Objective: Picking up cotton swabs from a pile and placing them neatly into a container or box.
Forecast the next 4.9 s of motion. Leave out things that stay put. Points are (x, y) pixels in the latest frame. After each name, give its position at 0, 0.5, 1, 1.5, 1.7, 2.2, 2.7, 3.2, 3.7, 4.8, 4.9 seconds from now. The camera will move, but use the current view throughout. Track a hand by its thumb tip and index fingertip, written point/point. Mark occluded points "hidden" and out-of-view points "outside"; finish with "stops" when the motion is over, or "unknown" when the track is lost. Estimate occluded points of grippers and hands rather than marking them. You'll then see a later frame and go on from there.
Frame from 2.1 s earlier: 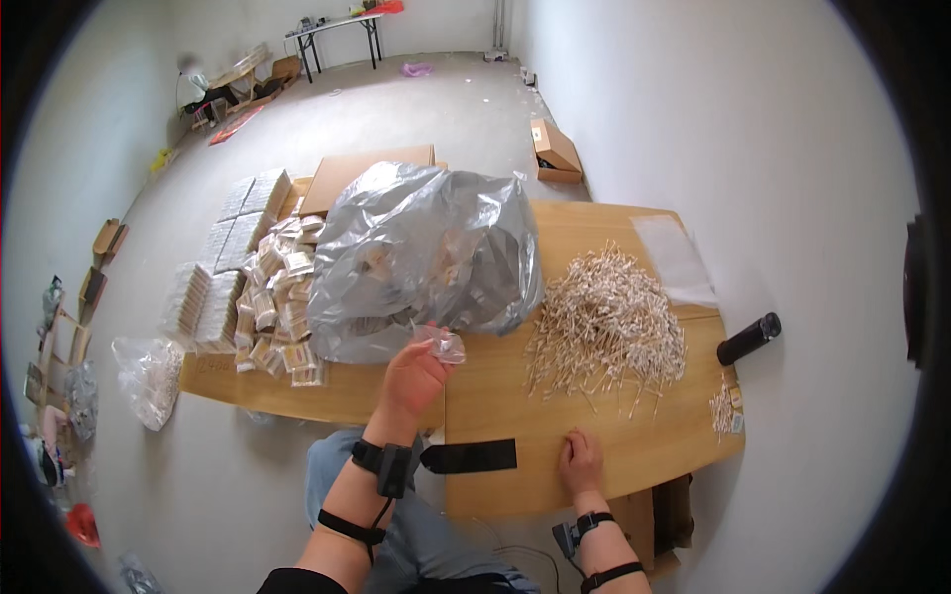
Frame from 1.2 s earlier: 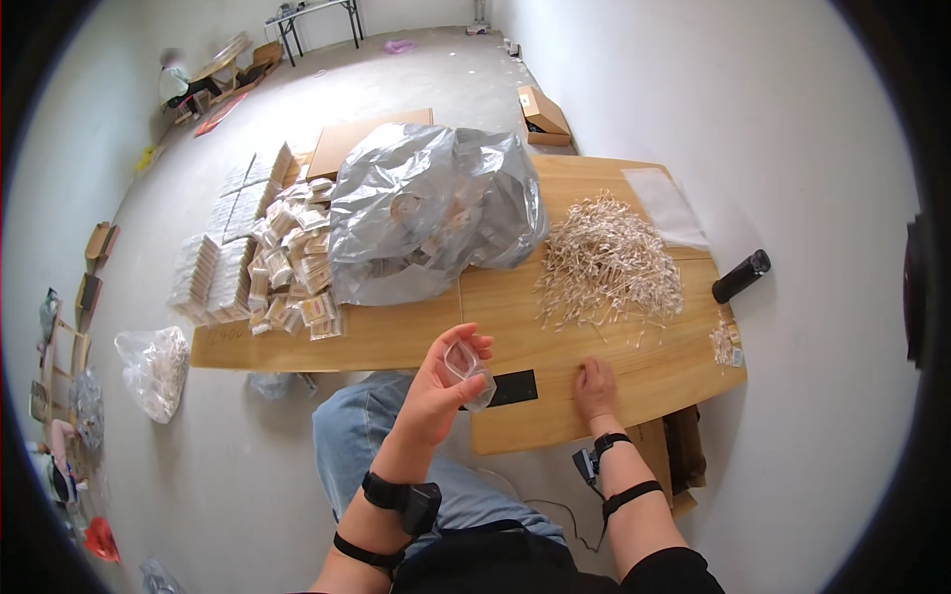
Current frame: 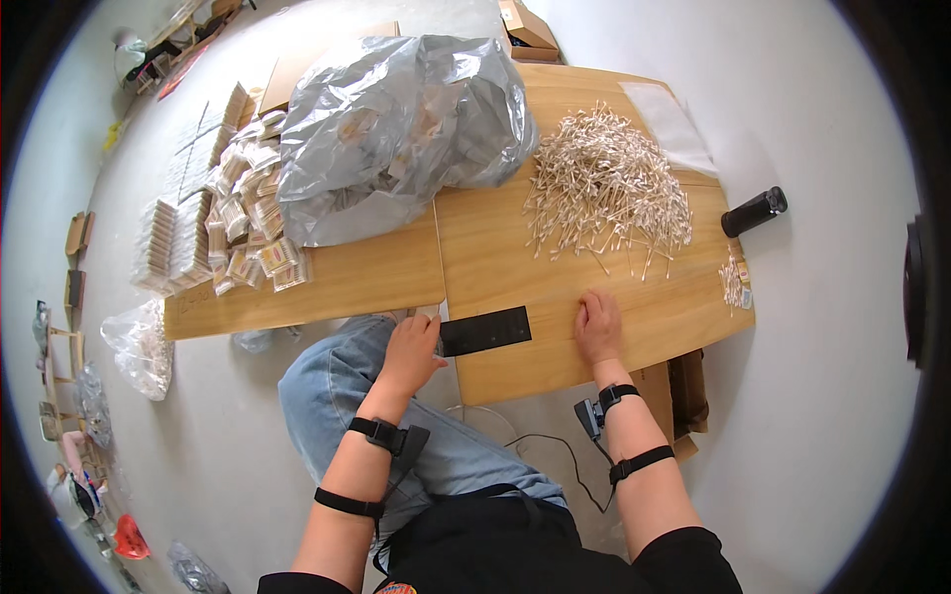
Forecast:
small clear plastic bag: (429, 327) (439, 324) (475, 331) (467, 334) (473, 332) (453, 337) stops
left hand: (443, 362)/(439, 317) (452, 363)/(459, 315) (483, 358)/(488, 309) (469, 357)/(471, 311) (477, 356)/(479, 315) (534, 340)/(530, 309) (550, 341)/(550, 317) (541, 343)/(542, 319) stops
right hand: (584, 306)/(585, 299) (586, 308)/(586, 299) (586, 308)/(587, 300) (585, 308)/(585, 298) (584, 308)/(584, 299) (579, 308)/(579, 302) (643, 179)/(660, 162) (601, 231)/(611, 201) (605, 227)/(613, 201) (548, 205)/(555, 178) (547, 223)/(549, 193)

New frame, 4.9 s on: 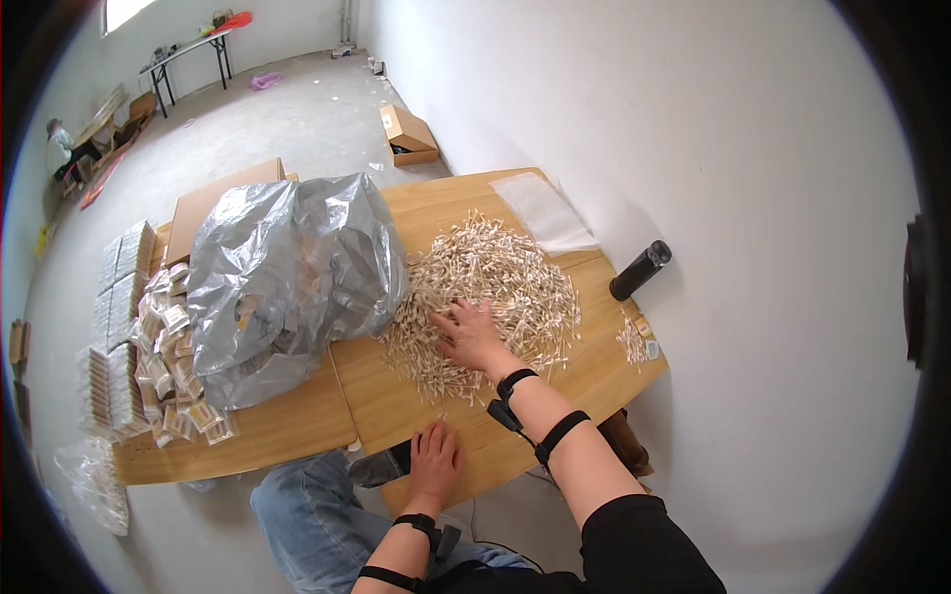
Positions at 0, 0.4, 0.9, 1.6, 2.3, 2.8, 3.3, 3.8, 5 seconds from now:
left hand: (458, 451)/(452, 430) (458, 453)/(453, 432) (455, 449)/(449, 428) (452, 464)/(450, 443) (447, 462)/(440, 442) (450, 464)/(438, 441) (444, 463)/(443, 450) (447, 462)/(439, 448) (452, 465)/(442, 456)
right hand: (438, 344)/(435, 315) (465, 335)/(466, 307) (554, 415)/(552, 405) (445, 405)/(446, 394) (476, 420)/(475, 414) (480, 428)/(482, 421) (470, 430)/(468, 426) (453, 407)/(458, 400) (490, 415)/(496, 414)

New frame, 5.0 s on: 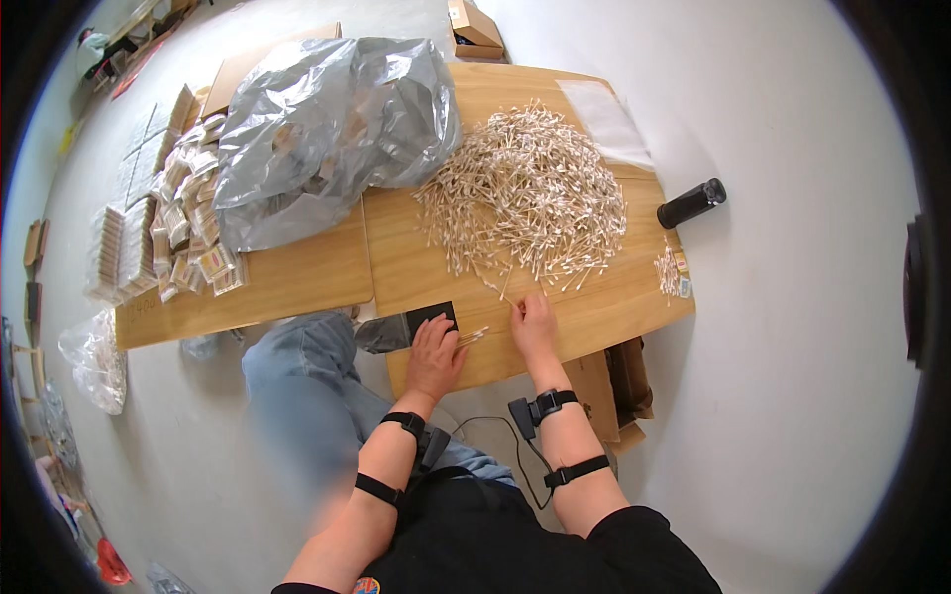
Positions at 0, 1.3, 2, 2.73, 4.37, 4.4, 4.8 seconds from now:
left hand: (464, 348)/(456, 336) (464, 348)/(455, 319) (460, 345)/(450, 317) (459, 341)/(454, 315) (456, 341)/(453, 319) stops
right hand: (513, 305)/(520, 304) (472, 304)/(480, 296) (488, 313)/(491, 306) (471, 293)/(474, 286) (460, 284)/(467, 274) (459, 279)/(467, 269) (489, 279)/(495, 277)

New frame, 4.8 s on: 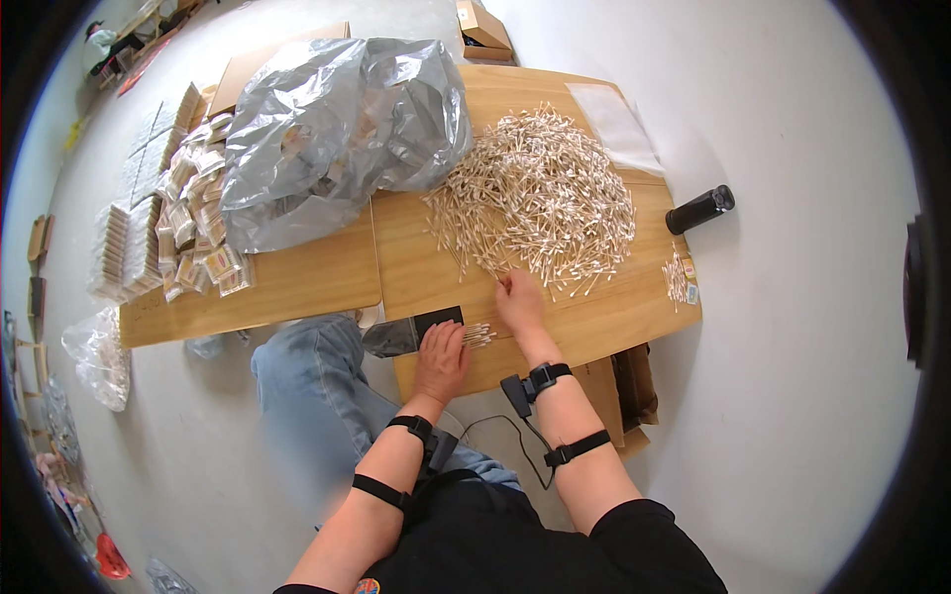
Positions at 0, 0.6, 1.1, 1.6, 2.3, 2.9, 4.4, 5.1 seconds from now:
left hand: (466, 348)/(463, 328) (465, 347)/(462, 325) (464, 345)/(458, 318) (465, 345)/(461, 319) (464, 344)/(461, 319) (463, 345)/(452, 314) (474, 332)/(466, 299) (474, 331)/(466, 300)
right hand: (498, 284)/(505, 282) (527, 302)/(529, 300) (479, 305)/(483, 302) (482, 321)/(482, 317) (487, 317)/(486, 310) (476, 347)/(490, 308) (516, 301)/(518, 290) (508, 281)/(509, 272)

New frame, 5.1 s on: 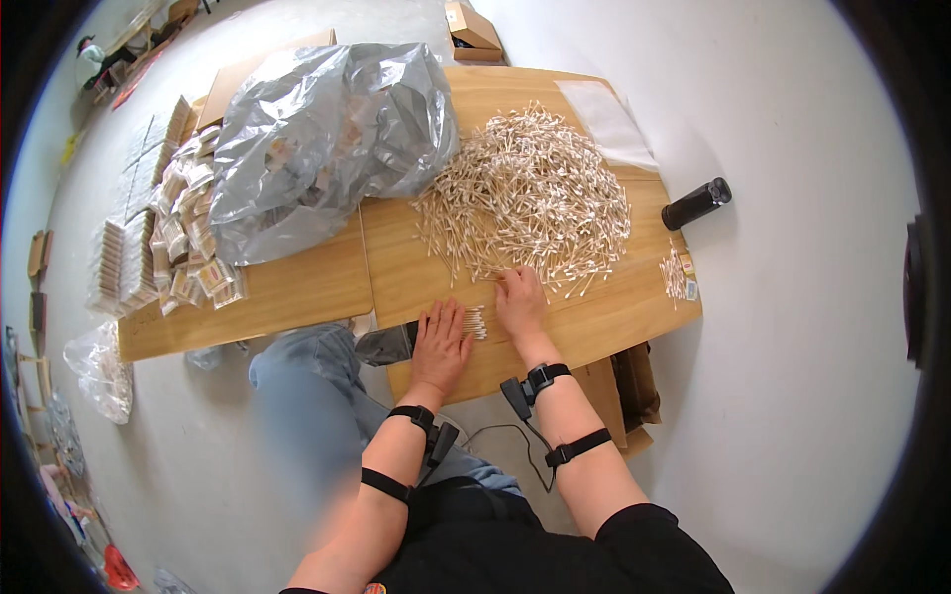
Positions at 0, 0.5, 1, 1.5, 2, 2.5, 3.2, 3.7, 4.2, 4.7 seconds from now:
right hand: (502, 284)/(503, 276) (481, 301)/(481, 300) (480, 333)/(481, 306) (499, 339)/(491, 338) (500, 340)/(492, 335) (498, 340)/(490, 330) (494, 336)/(487, 326) (491, 333)/(485, 323) stops

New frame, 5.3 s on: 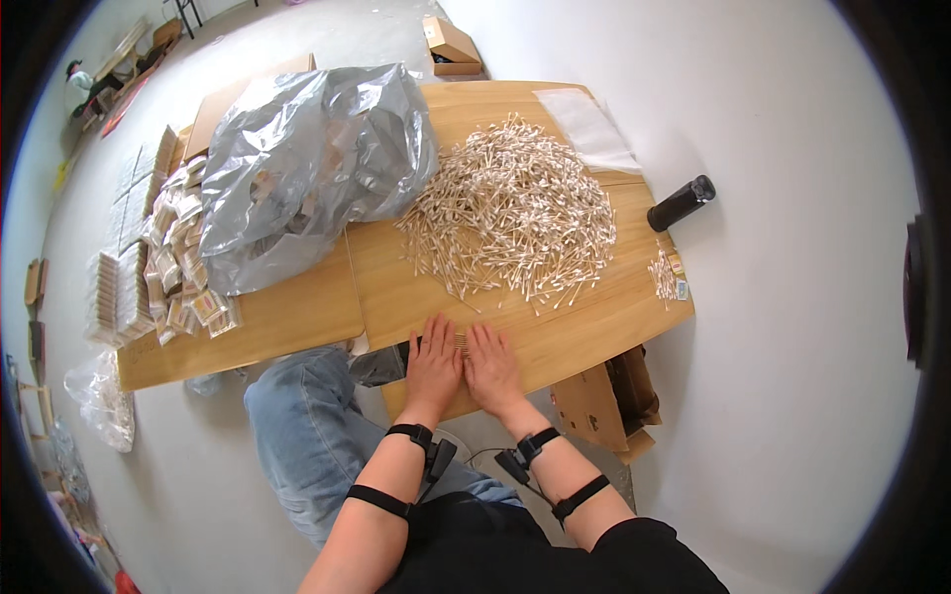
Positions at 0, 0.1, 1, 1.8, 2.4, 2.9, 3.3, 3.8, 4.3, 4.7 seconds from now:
small bunch of cotton swabs: (461, 347) (462, 347) (432, 350) (397, 358) stops
small orange paper label: hidden hidden hidden hidden hidden hidden hidden (310, 208) (380, 282) (435, 337)
left hand: (459, 352)/(450, 323) (460, 350)/(451, 322) (404, 356)/(393, 351) (374, 346)/(367, 337) (372, 337)/(368, 335) (309, 215)/(301, 219) (309, 213)/(305, 222) (298, 211)/(296, 218) (369, 296)/(367, 293) (426, 367)/(434, 357)
right hand: (470, 359)/(471, 331) (468, 361)/(472, 331) (453, 355)/(451, 322) (412, 364)/(414, 329) (429, 359)/(438, 320) (443, 353)/(447, 327) (444, 349)/(445, 323) (443, 349)/(446, 325) (444, 338)/(451, 317) (443, 334)/(445, 328)

